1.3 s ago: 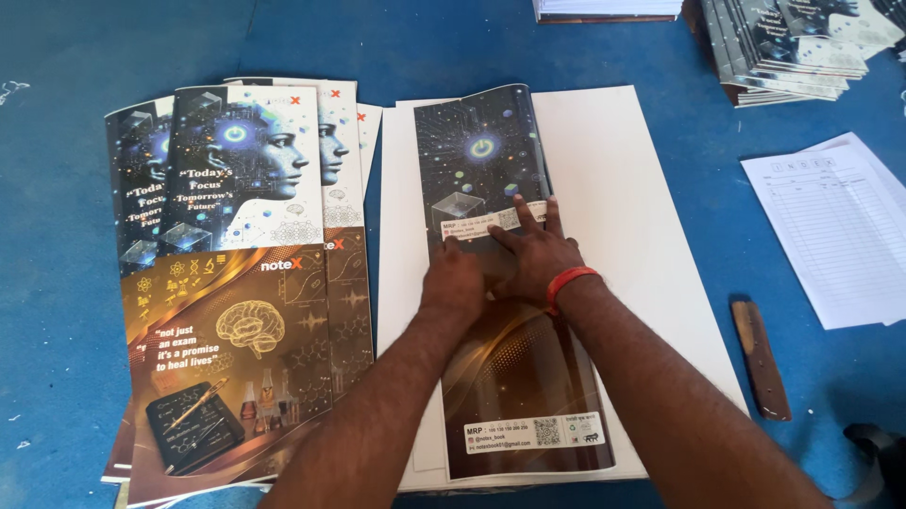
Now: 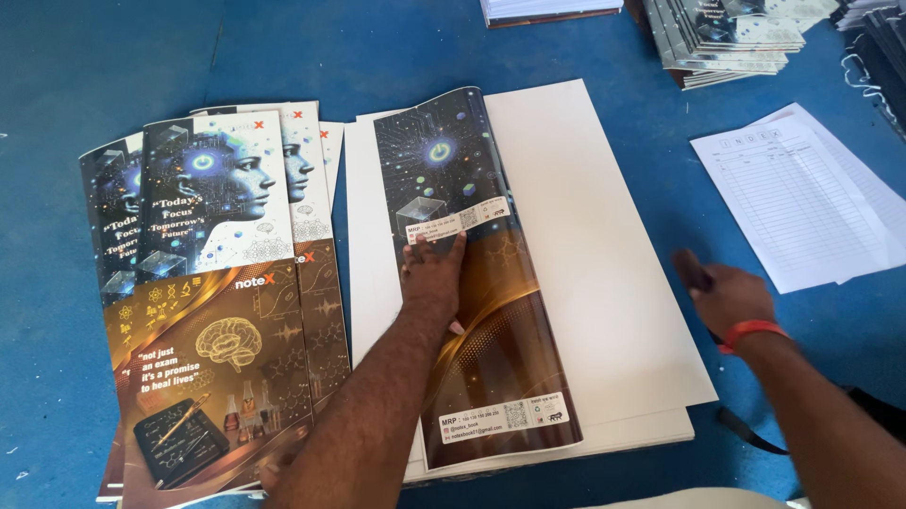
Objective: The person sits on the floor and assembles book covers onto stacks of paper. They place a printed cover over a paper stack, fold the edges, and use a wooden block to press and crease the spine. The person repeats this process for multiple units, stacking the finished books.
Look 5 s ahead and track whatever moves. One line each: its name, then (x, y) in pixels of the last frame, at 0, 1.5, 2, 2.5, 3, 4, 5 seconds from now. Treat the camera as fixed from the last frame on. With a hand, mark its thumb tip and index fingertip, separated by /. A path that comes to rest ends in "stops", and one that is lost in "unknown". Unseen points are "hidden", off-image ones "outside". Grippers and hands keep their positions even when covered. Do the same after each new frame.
brown wooden block: (695, 277) (560, 252) (575, 289) (586, 312) (601, 339) (621, 393) (575, 399)
folded booklet with printed cover: (474, 276) (462, 267) (464, 258) (464, 257) (466, 259) (467, 264) (461, 298)
left hand: (456, 327)/(462, 232) (455, 317)/(469, 237) (457, 323)/(467, 237) (459, 328)/(465, 238) (459, 330)/(464, 240) (450, 283)/(467, 240) (443, 399)/(462, 289)
right hand: (691, 289)/(697, 277) (554, 263)/(538, 258) (576, 300)/(551, 292) (587, 317)/(560, 313) (606, 346)/(575, 341) (630, 405)/(590, 394) (590, 378)/(571, 360)

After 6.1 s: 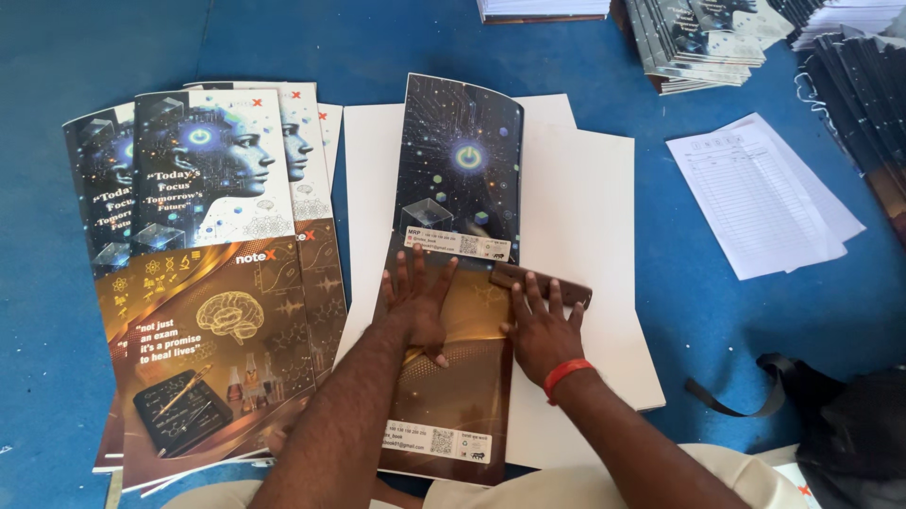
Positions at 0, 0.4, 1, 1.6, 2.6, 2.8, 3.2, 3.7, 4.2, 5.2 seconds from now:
brown wooden block: (541, 286) (543, 250) (547, 209) (548, 174) (561, 137) (601, 158) (682, 247) (717, 313) stops
folded booklet with printed cover: (453, 266) (452, 268) (458, 266) (456, 266) (458, 259) (459, 264) (461, 276) (461, 296) stops
left hand: (441, 362)/(450, 258) (445, 360)/(449, 258) (452, 360)/(452, 256) (452, 359)/(452, 257) (455, 361)/(453, 256) (453, 360)/(453, 255) (449, 365)/(453, 261) (540, 388)/(548, 359) outside (599, 399)/(594, 397)
right hand: (506, 326)/(517, 284) (527, 284)/(521, 250) (538, 241)/(526, 212) (538, 202)/(526, 173) (557, 161)/(554, 131) (594, 183)/(592, 154) (674, 276)/(671, 252) (606, 355)/(605, 335) (561, 394)/(560, 367) (557, 392)/(562, 388)

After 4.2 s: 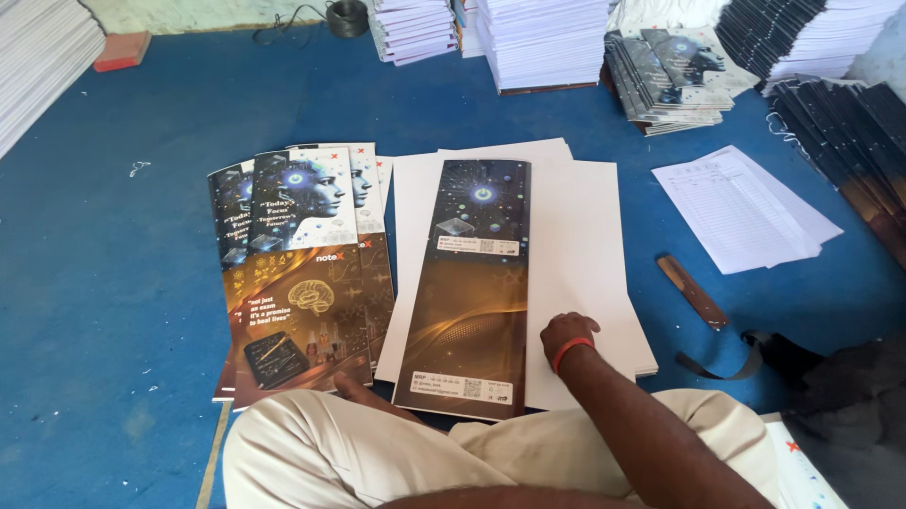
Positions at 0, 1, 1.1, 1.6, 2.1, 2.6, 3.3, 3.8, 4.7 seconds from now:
folded booklet with printed cover: (474, 271) (474, 271) (474, 271) (492, 273) (497, 265) (497, 237) (491, 271) stops
left hand: (633, 353)/(663, 343) (571, 319)/(569, 322) (501, 333)/(487, 327) (532, 354)/(500, 328) (532, 327)/(511, 317) (521, 280)/(530, 278) (456, 333)/(458, 331) (465, 335)/(463, 333) (462, 330)/(455, 327)
right hand: (562, 357)/(562, 337) (557, 351)/(562, 351) (551, 351)/(557, 347) (540, 337)/(542, 331) (538, 336)/(538, 301) (558, 302)/(531, 286) (541, 344)/(542, 331) (541, 346)/(542, 342) (550, 347)/(563, 310)

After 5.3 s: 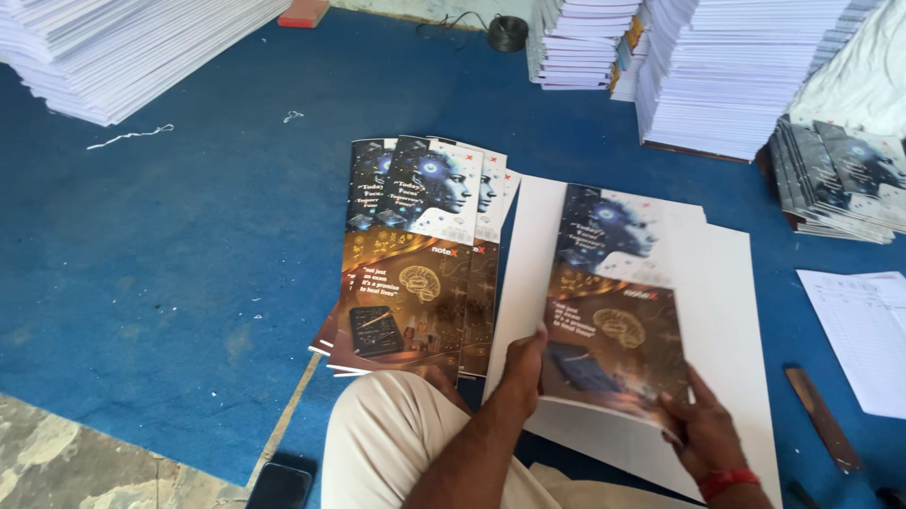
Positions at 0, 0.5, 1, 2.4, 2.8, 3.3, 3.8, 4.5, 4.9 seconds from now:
folded booklet with printed cover: (612, 293) (534, 214) (595, 237) (633, 298) (630, 298) (620, 299) (607, 304) (614, 297) (635, 303)
folded booklet with printed cover: (413, 253) (413, 253) (413, 253) (413, 253) (413, 253) (413, 253) (415, 253) (412, 160) (566, 219)
left hand: (539, 325)/(560, 340) (517, 334)/(538, 342) (524, 332)/(542, 343) (542, 383)/(537, 342) (511, 320)/(504, 279) (403, 314)/(351, 278) (384, 320)/(345, 300) (388, 245)/(370, 214) (510, 286)/(491, 253)
right hand: (664, 396)/(681, 364) (580, 309)/(597, 268) (648, 347)/(665, 303) (676, 399)/(700, 378) (672, 403)/(695, 389) (656, 417)/(693, 392) (649, 419)/(678, 397) (657, 408)/(674, 387) (656, 407)/(671, 386)

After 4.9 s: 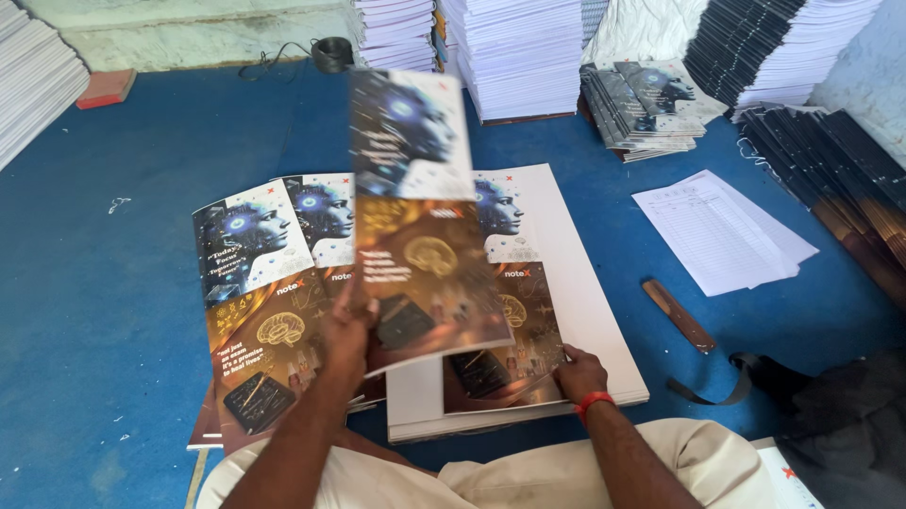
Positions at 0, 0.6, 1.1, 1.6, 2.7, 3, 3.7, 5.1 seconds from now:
folded booklet with printed cover: (420, 223) (492, 284) (498, 281) (495, 279) (498, 288) (502, 286) (509, 284) hidden
folded booklet with printed cover: (269, 297) (269, 297) (269, 297) (269, 297) (280, 301) (292, 277) (408, 254) (494, 289)
left hand: (377, 305)/(354, 277) (454, 381)/(432, 339) (435, 355)/(411, 310) (363, 312)/(320, 274) (293, 384)/(237, 371) (280, 348)/(234, 328) (374, 301)/(354, 271) (439, 373)/(425, 325)
right hand: (554, 368)/(563, 344) (534, 371)/(541, 346) (540, 379)/(557, 349) (541, 379)/(553, 354) (545, 390)/(558, 362) (549, 389)/(558, 358) (550, 385)/(559, 350) (529, 389)/(551, 350)

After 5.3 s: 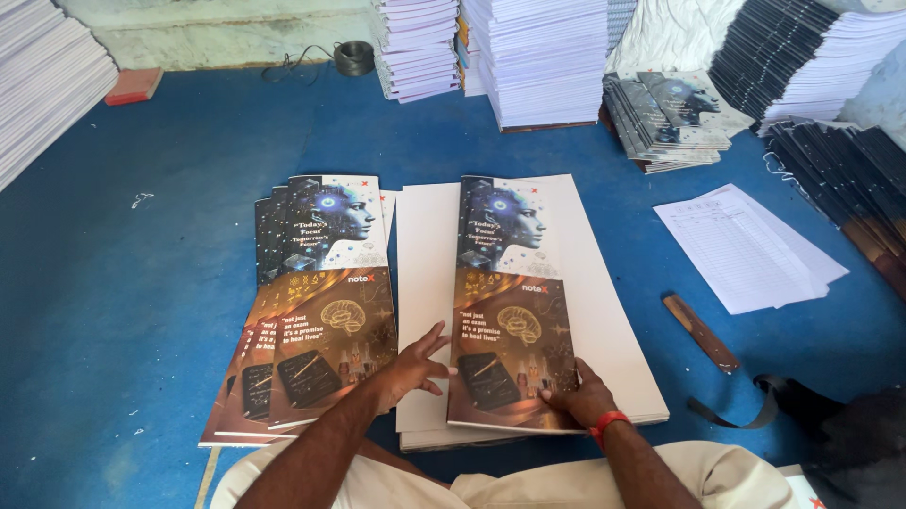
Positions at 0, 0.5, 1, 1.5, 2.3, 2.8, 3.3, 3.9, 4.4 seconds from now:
folded booklet with printed cover: (511, 293) (512, 292) (509, 291) (509, 295) (514, 290) (538, 296) (550, 298) hidden hidden
folded booklet with printed cover: (335, 287) (335, 287) (298, 301) (315, 284) (375, 192) (469, 279) (486, 281) (502, 289) (509, 289)
left hand: (451, 373)/(438, 321) (381, 338)/(357, 303) (341, 366)/(269, 349) (302, 334)/(287, 332) (357, 292)/(337, 272) (427, 341)/(411, 327) (440, 352)/(425, 330) (456, 375)/(442, 334) (446, 354)/(427, 322)
right hand: (544, 394)/(562, 359) (546, 395)/(568, 362) (548, 396)/(566, 365) (547, 398)/(566, 368) (548, 392)/(566, 361) (553, 391)/(566, 360) (568, 362)/(570, 359) (544, 388)/(564, 366) (559, 382)/(570, 362)

